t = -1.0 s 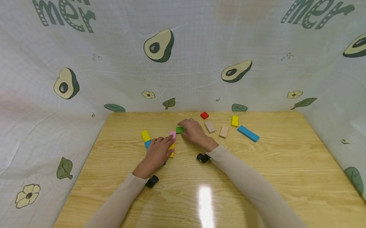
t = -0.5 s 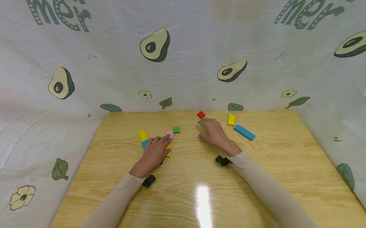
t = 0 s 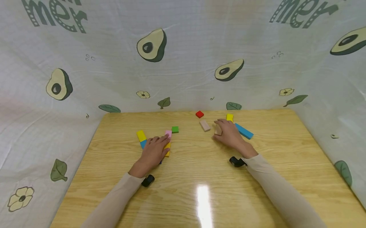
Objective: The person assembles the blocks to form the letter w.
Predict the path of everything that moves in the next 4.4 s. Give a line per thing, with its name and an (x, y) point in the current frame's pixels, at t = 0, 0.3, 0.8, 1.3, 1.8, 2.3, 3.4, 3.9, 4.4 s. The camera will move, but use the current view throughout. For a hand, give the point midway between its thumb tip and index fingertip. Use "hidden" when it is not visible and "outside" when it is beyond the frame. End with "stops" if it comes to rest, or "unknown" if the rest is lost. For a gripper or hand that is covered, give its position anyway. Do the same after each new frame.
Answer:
light wooden block: (218, 130) (218, 130) (217, 130) (198, 136) (188, 137) (184, 137) stops
right hand: (215, 129) (218, 131) (218, 130) (199, 137) (188, 138) (184, 138) (189, 136) (205, 129) (208, 127)

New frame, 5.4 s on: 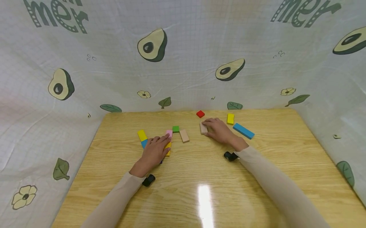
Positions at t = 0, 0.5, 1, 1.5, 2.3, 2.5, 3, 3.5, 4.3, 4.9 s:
pale pinkish wooden block: (204, 128) (198, 139) (194, 148) (192, 151) (190, 148) stops
left hand: (170, 146) (170, 145) (170, 145) (171, 145) (171, 145) (171, 145) (171, 144) (185, 144) (191, 146) (191, 146)
right hand: (205, 129) (199, 140) (196, 150) (193, 153) (190, 150) (190, 150) (194, 150) (210, 148) (220, 140) (208, 123)

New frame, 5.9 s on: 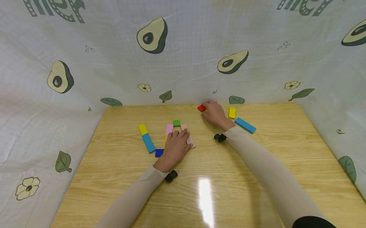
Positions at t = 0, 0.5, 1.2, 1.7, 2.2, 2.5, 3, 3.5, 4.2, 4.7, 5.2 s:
red square block: (201, 108) (201, 108) (200, 112) (203, 126) (203, 145) (202, 149) stops
right hand: (204, 109) (202, 109) (201, 112) (204, 126) (205, 146) (203, 150) (202, 151) (219, 140) (255, 131) (250, 134) (247, 130)

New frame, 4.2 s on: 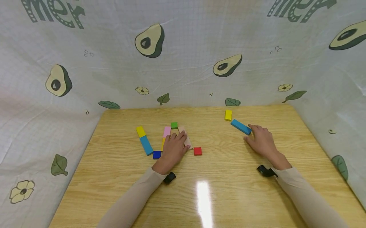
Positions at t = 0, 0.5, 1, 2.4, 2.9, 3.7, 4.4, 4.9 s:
long light blue block: (241, 127) (239, 129) (237, 130) (218, 138) (210, 138) (206, 140) stops
right hand: (250, 132) (245, 135) (242, 131) (221, 139) (212, 140) (208, 141) (209, 141) (227, 122)

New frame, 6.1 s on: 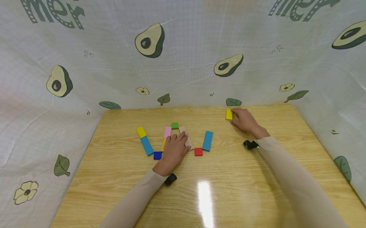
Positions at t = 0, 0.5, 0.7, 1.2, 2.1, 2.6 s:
yellow rectangular block: (229, 115) (224, 118) (219, 121) (213, 125) stops
right hand: (233, 115) (227, 119) (222, 122) (216, 125) stops

